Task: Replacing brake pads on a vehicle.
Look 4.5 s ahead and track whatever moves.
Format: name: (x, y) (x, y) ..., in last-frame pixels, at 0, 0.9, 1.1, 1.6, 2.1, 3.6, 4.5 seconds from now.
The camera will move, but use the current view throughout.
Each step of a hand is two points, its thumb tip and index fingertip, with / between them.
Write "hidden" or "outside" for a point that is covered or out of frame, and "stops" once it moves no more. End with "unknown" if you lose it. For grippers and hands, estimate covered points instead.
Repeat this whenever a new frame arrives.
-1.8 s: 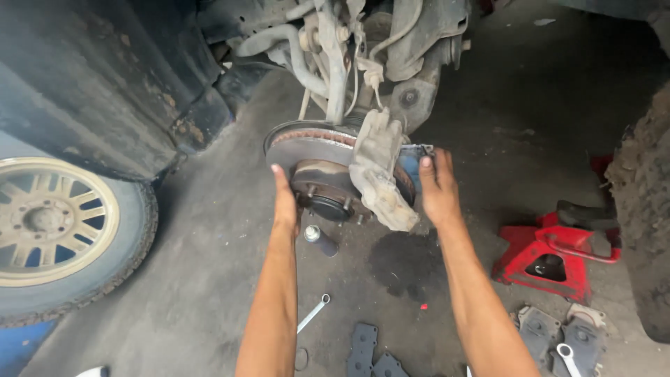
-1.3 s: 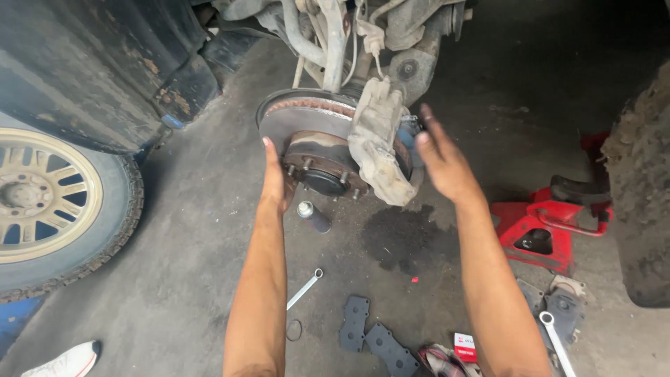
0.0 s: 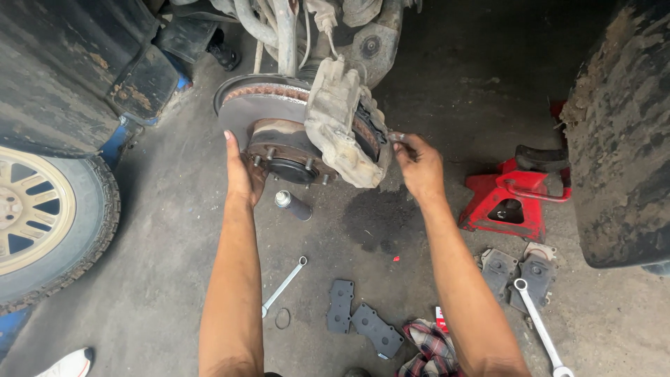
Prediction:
smaller silver combination wrench: (284, 286) (284, 286) (284, 286) (284, 286) (284, 286) (351, 276) hidden
new dark brake pad: (373, 123) (376, 124) (389, 130) hidden hidden (393, 126) (393, 126)
left hand: (223, 134)/(259, 139) (229, 144)/(261, 138) (239, 146)/(262, 146) (241, 155)/(261, 159) (253, 173)/(260, 187) (362, 291)/(363, 282) (433, 142)/(403, 104)
right hand: (395, 148)/(392, 137) (384, 140)/(390, 133) (388, 141)/(397, 134) (366, 244)/(373, 238) unknown

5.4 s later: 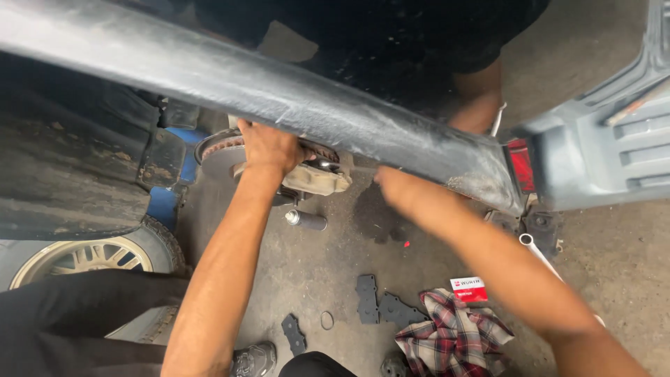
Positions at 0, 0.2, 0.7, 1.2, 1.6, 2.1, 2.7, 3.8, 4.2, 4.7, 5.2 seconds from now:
smaller silver combination wrench: (343, 168) (364, 186) (344, 172) (354, 172) (365, 171) (394, 155) (362, 159) hidden hidden (340, 182) (299, 207)
left hand: (313, 157)/(294, 114) (317, 166)/(295, 125) (320, 165)/(305, 125) (325, 166)/(306, 134) (329, 166)/(307, 142) (384, 149)/(389, 154) (367, 160)/(375, 157) (312, 145)/(299, 129) (292, 123)/(284, 120) (296, 113)/(278, 108) (284, 122)/(269, 110)
right hand: (382, 176)/(392, 178) (387, 204)/(392, 205) (382, 186)/(386, 187) (377, 186)/(382, 186) (372, 181)/(375, 183) (401, 156)/(397, 154) (400, 150)/(395, 177) (434, 152)/(410, 154) (436, 161)/(420, 173) (423, 161)/(418, 187) (408, 166)/(400, 177)

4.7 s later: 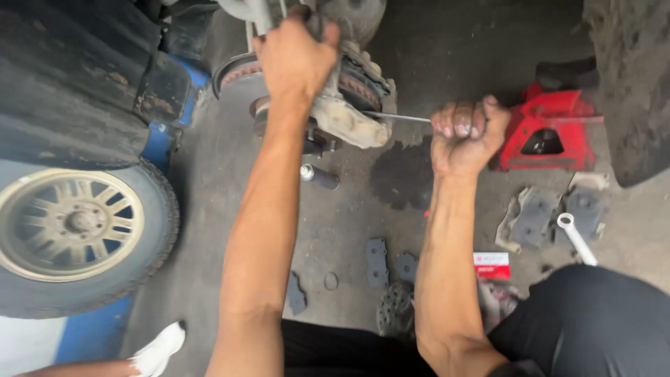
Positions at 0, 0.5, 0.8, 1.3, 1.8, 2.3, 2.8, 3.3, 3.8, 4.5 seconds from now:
smaller silver combination wrench: (421, 119) (412, 120) (403, 125) (400, 120) (396, 114) (422, 132) (408, 149) (407, 137) (404, 104) (395, 106)
left hand: (335, 29)/(309, 22) (321, 40)/(299, 22) (322, 53)/(288, 17) (301, 34)/(290, 17) (303, 37)/(286, 16) (313, 49)/(296, 17) (313, 49)/(300, 17) (230, 109)/(277, 112) (236, 107)/(278, 111) (295, 18)/(287, 1)
right hand: (496, 108)/(479, 141) (474, 113)/(459, 127) (468, 118)/(456, 133) (462, 116)/(451, 130) (461, 111)/(448, 126) (503, 143)/(482, 155) (476, 173)/(454, 182) (474, 157)/(459, 164) (473, 103)/(457, 118) (463, 100)/(448, 116)

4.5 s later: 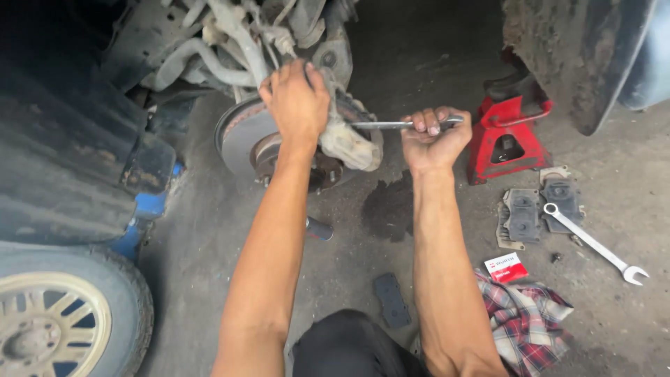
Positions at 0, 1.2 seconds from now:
smaller silver combination wrench: (400, 125) (401, 141)
right hand: (454, 109)/(445, 123) (455, 133)/(447, 147)

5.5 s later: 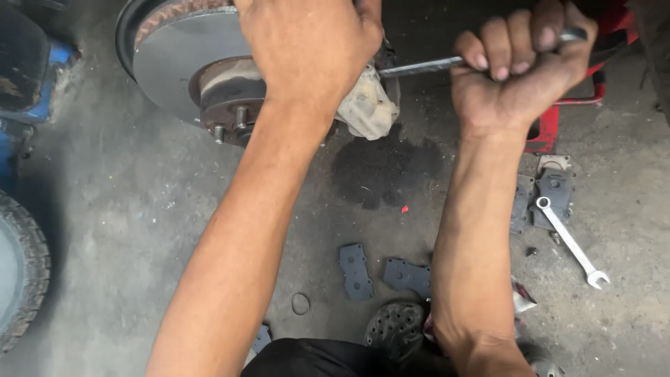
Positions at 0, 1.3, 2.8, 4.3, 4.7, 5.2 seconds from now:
smaller silver combination wrench: (455, 62) (451, 69) (500, 108) (386, 201) stops
new dark brake pad: (355, 271) (355, 271) (355, 271) (357, 276) (389, 258) (395, 258)
red and white Würth grease packet: hidden (491, 252) (491, 252) (491, 252) (481, 254) (495, 266)
red plaid rag: (521, 299) (521, 299) (521, 299) (474, 299) (464, 320) (464, 320)
right hand: (588, 13)/(541, 58) (547, 18)/(517, 56) (623, 82)/(588, 110) (481, 346)/(455, 330) (507, 273)/(471, 246) (491, 270)/(502, 268)

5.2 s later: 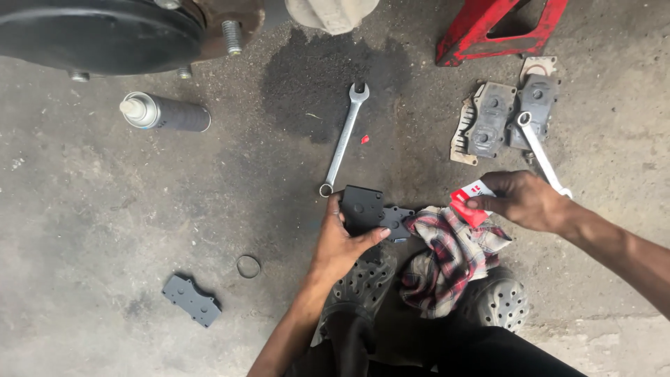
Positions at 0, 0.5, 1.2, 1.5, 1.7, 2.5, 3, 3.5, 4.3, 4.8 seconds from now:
new dark brake pad: (362, 209) (389, 215) (396, 219) (395, 219) (400, 223) (382, 218) (379, 212) (373, 195) (373, 194) (389, 195)
red and white Würth grease packet: (472, 203) (465, 203) (459, 215) (461, 215) (458, 223) (464, 278) (446, 271) (472, 271) (454, 252) (450, 263)
left hand: (384, 230)/(359, 195) (404, 233)/(374, 190) (406, 234)/(380, 193) (409, 236)/(383, 196) (414, 244)/(387, 200) (402, 235)/(369, 194) (396, 227)/(363, 191) (384, 212)/(355, 176) (385, 206)/(362, 178) (389, 211)/(371, 185)
right hand: (467, 207)/(476, 201) (457, 203)/(446, 202) (448, 228)/(443, 224) (453, 234)/(455, 214) (456, 236)/(444, 204) (465, 303)/(431, 205) (448, 295)/(431, 203) (459, 287)/(435, 200) (448, 270)/(436, 185) (438, 267)/(428, 192)

